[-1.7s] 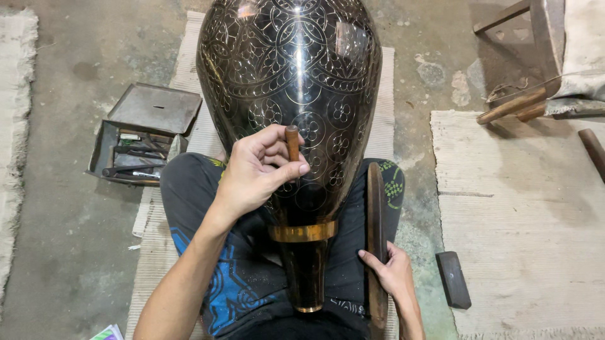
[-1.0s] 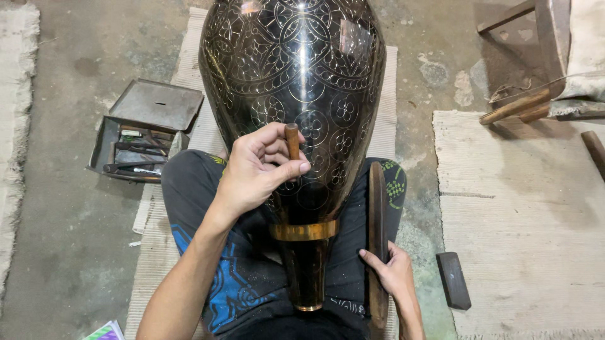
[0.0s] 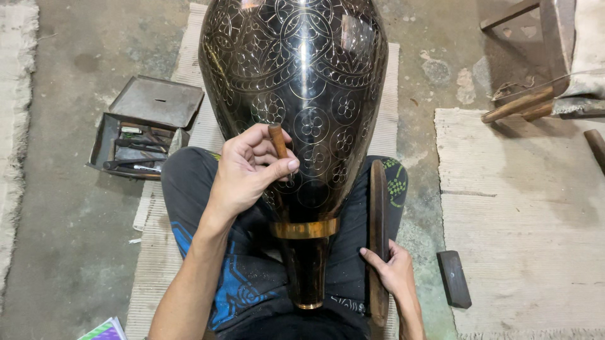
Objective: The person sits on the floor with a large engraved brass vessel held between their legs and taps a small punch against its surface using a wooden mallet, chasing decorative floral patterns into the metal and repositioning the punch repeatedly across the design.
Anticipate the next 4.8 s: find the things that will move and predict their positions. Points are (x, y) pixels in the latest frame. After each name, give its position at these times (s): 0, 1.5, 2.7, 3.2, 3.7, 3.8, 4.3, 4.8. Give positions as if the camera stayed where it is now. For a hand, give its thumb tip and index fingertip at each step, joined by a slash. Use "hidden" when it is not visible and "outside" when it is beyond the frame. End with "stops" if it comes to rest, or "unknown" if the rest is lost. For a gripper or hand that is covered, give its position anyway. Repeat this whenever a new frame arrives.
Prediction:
small rust-brown metal punch: (280, 145) (284, 153) (281, 152) (283, 154) (340, 183) (349, 191) (359, 197) (360, 205)
long wooden mallet stick: (377, 245) (378, 246) (377, 247) (376, 247) (406, 249) (406, 247) (401, 248) (405, 242)
left hand: (295, 161)/(289, 142) (298, 168)/(294, 148) (297, 168)/(291, 148) (297, 170)/(293, 150) (338, 196)/(347, 172) (345, 202)/(362, 182) (351, 208)/(373, 191) (348, 214)/(369, 205)
right hand: (364, 250)/(370, 248) (364, 252)/(369, 250) (362, 251)/(367, 249) (363, 252)/(367, 249) (374, 264)/(379, 268) (376, 266)/(384, 268) (381, 270)/(391, 269) (403, 262)/(420, 246)

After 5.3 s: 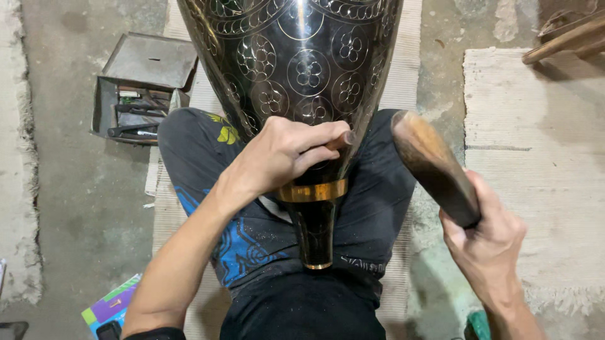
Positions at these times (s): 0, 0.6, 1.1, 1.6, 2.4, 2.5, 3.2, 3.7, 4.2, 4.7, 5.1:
small rust-brown metal punch: (340, 141) (284, 168) (284, 170) (336, 129) (366, 163) (378, 132) (381, 147) (344, 71) (250, 117) (273, 121) (272, 125)
long wooden mallet stick: (446, 181) (413, 162) (407, 161) (449, 148) (405, 211) (419, 215) (421, 230) (428, 218) (386, 214) (416, 171) (444, 137)
left hand: (336, 156)/(344, 134) (306, 151)/(296, 146) (307, 149)/(299, 138) (337, 147)/(335, 129) (351, 172)/(378, 163) (374, 146)/(403, 126) (362, 159)/(400, 146) (342, 98)/(356, 62) (262, 133)/(255, 107) (296, 120)/(274, 107) (294, 122)/(266, 109)
right hand: (446, 200)/(459, 170) (487, 200)/(457, 131) (479, 184)/(445, 120) (468, 181)/(473, 140) (399, 235)/(420, 212) (395, 237)/(412, 222) (391, 249)/(397, 245) (396, 232)/(406, 227) (368, 228)/(381, 216) (413, 201)/(428, 177) (470, 160)/(455, 114)

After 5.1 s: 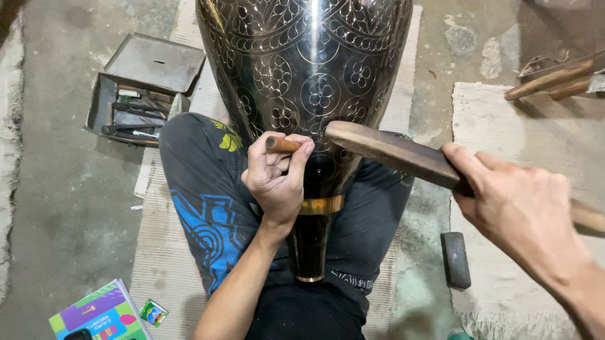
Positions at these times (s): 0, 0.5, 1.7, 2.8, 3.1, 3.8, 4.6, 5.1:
small rust-brown metal punch: (285, 145) hidden hidden (319, 147) (358, 162) (360, 172) hidden hidden
long wooden mallet stick: (440, 170) (398, 125) (411, 127) (454, 154) (429, 195) (437, 196) (406, 176) (340, 174)
left hand: (306, 144)/(282, 131) (304, 148)/(291, 142) (313, 149)/(301, 139) (329, 161)/(324, 136) (352, 176)/(371, 152) (355, 180)/(370, 163) (312, 168)/(309, 153) (293, 174)/(281, 173)
right hand: (462, 193)/(451, 150) (448, 114)/(402, 76) (458, 111)/(433, 87) (467, 188)/(472, 153) (438, 217)/(437, 178) (451, 212)/(459, 181) (466, 203)/(424, 150) (427, 191)/(354, 144)

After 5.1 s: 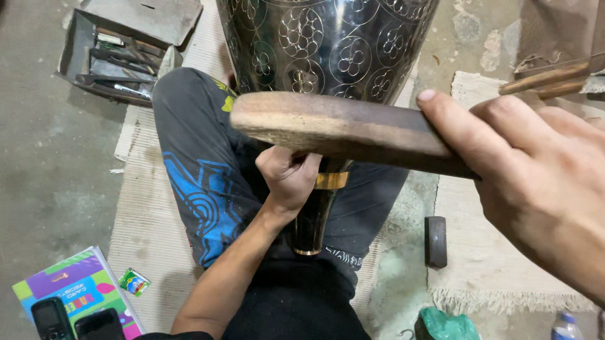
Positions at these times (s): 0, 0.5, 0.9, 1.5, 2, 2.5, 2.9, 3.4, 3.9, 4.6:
small rust-brown metal punch: hidden hidden hidden hidden hidden hidden hidden (341, 137) (359, 137) hidden
long wooden mallet stick: (397, 138) (415, 152) (417, 142) (411, 150) (418, 143) (438, 133) (461, 151) (462, 163) (465, 147) (440, 154)
left hand: (320, 141)/(310, 138) (317, 146)/(311, 135) (317, 137)/(302, 125) (322, 143)/(310, 130) (334, 140)/(329, 135) (346, 132)/(343, 126) (362, 138)/(365, 124) (352, 145)/(350, 122) (361, 147)/(361, 136) (339, 150)/(338, 143)
right hand: (487, 160)/(425, 106) (471, 167)/(395, 105) (518, 161)/(442, 103) (484, 156)/(416, 107) (504, 151)/(449, 92) (518, 156)/(482, 100) (511, 176)/(492, 129) (504, 192)/(493, 137) (500, 182)/(493, 135) (506, 187)/(483, 127)

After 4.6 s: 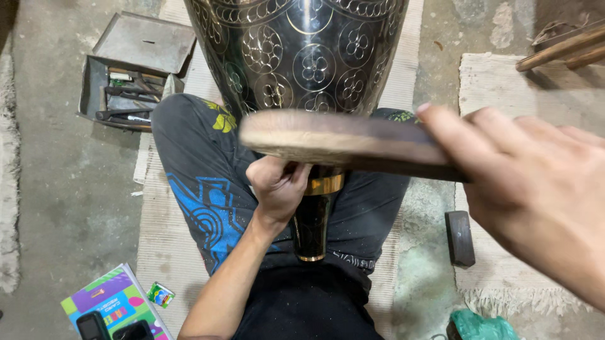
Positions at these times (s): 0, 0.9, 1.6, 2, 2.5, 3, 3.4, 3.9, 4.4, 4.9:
small rust-brown metal punch: hidden hidden hidden hidden hidden hidden (356, 136) (376, 147) (374, 161) (355, 144)
long wooden mallet stick: (392, 147) (375, 168) (373, 157) (362, 160) (373, 153) (422, 131) (456, 163) (459, 188) (409, 203) (415, 199)
left hand: (307, 153)/(303, 146) (307, 156)/(297, 152) (306, 153)/(299, 143) (311, 158)/(310, 147) (315, 158)/(318, 146) (327, 149)/(329, 140) (355, 152)/(356, 136) (367, 161)/(385, 144) (361, 171)/(381, 158) (348, 154)/(369, 138)
right hand: (470, 177)/(429, 114) (453, 173)/(395, 127) (417, 155)/(370, 111) (413, 148)/(388, 111) (453, 133)/(427, 107) (486, 146)/(463, 110) (473, 179)/(474, 144) (433, 204)/(451, 179) (412, 224)/(430, 201) (402, 216)/(418, 196)

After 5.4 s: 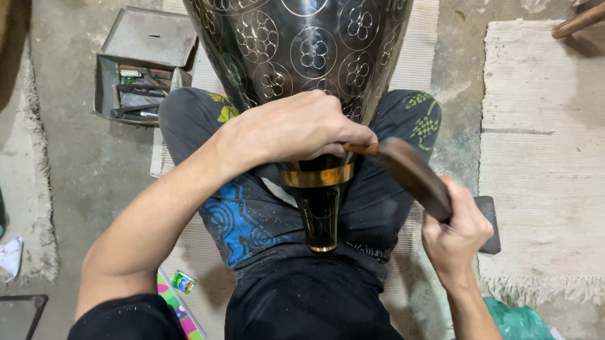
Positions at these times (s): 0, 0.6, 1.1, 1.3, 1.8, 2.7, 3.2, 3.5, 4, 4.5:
small rust-brown metal punch: (357, 147) (328, 137) (306, 141) (299, 142) (282, 145) (322, 138) (351, 133) (353, 145) (360, 158) (349, 109)
long wooden mallet stick: (423, 187) (446, 165) (420, 136) (403, 133) (350, 162) (428, 135) (469, 175) (444, 192) (432, 205) (438, 193)
left hand: (344, 159)/(372, 148) (329, 145)/(334, 130) (305, 140)/(305, 116) (300, 141)/(297, 130) (293, 151)/(292, 140) (321, 141)/(316, 130) (343, 148)/(354, 131) (349, 154)/(365, 141) (349, 162)/(372, 157) (346, 127)/(359, 107)
right hand: (430, 200)/(441, 180) (466, 179)/(453, 144) (480, 164)/(442, 106) (482, 151)/(427, 94) (429, 136)/(370, 101) (500, 158)/(464, 105) (465, 192)/(476, 157) (460, 209)/(463, 179) (434, 210)/(448, 191) (424, 211)/(443, 184)

